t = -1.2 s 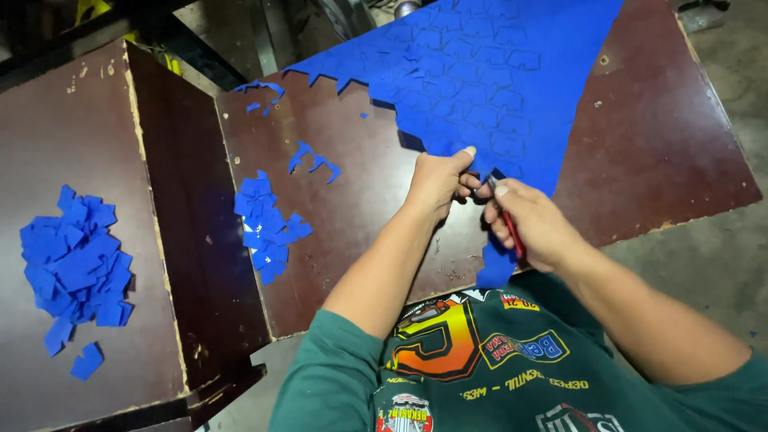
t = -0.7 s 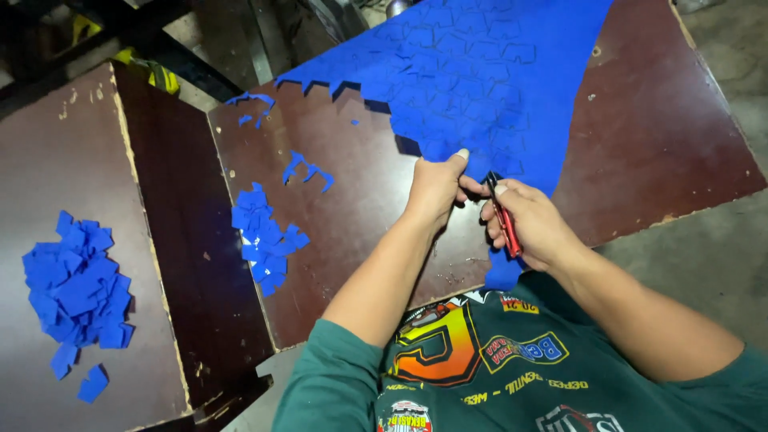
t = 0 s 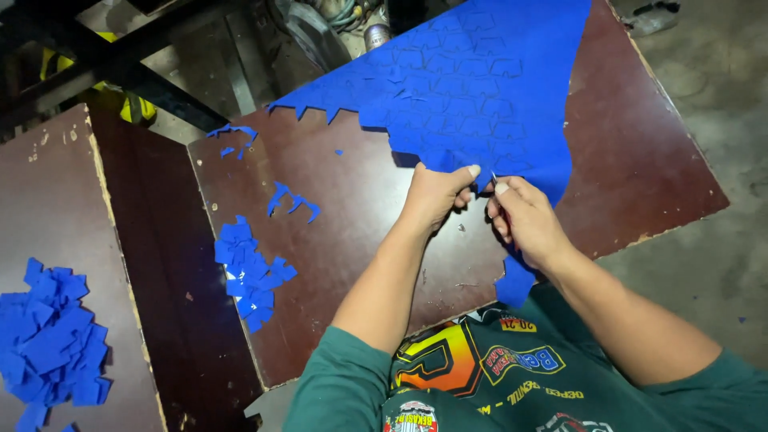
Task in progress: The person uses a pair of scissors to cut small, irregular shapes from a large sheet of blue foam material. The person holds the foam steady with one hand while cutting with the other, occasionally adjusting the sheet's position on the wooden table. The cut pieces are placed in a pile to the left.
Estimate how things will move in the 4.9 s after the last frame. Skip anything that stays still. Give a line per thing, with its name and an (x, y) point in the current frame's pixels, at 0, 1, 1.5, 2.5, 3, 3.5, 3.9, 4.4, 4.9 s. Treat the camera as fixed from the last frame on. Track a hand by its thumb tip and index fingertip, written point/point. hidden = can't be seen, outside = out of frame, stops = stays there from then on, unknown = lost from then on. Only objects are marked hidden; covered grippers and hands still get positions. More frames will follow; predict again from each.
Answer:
red-handled snip scissors: (503, 209) (500, 202) (489, 226) (495, 223) (491, 220) (489, 218) (489, 214) stops
left hand: (475, 170)/(471, 180) (473, 174)/(472, 178) (473, 176)/(467, 169) (473, 171)/(469, 177) (476, 169)/(477, 193) (477, 176)/(477, 194) (477, 174)/(477, 186) stops
right hand: (500, 186)/(484, 188) (496, 180)/(489, 193) (491, 201)/(473, 202) (494, 197)/(479, 200) (492, 198)/(476, 202) (490, 196)/(474, 203) (488, 193)/(472, 199) stops

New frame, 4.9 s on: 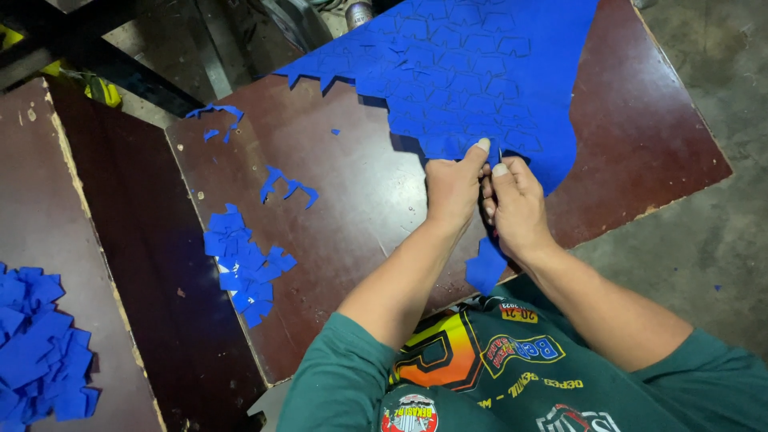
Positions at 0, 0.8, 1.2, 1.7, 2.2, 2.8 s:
large blue foam sheet: (473, 73) (475, 76) (477, 77) (478, 77) (478, 77) (458, 92)
red-handled snip scissors: (498, 188) (499, 185) (500, 184) (500, 182) (499, 190) (501, 152)
left hand: (488, 149)/(489, 166) (485, 151)/(487, 171) (484, 154)/(484, 174) (484, 158)/(484, 174) (486, 159)/(485, 172) (440, 177)/(430, 169)
right hand: (498, 167)/(483, 173) (499, 161)/(488, 179) (499, 157)/(488, 182) (499, 156)/(489, 184) (503, 162)/(487, 186) (498, 127)/(487, 132)

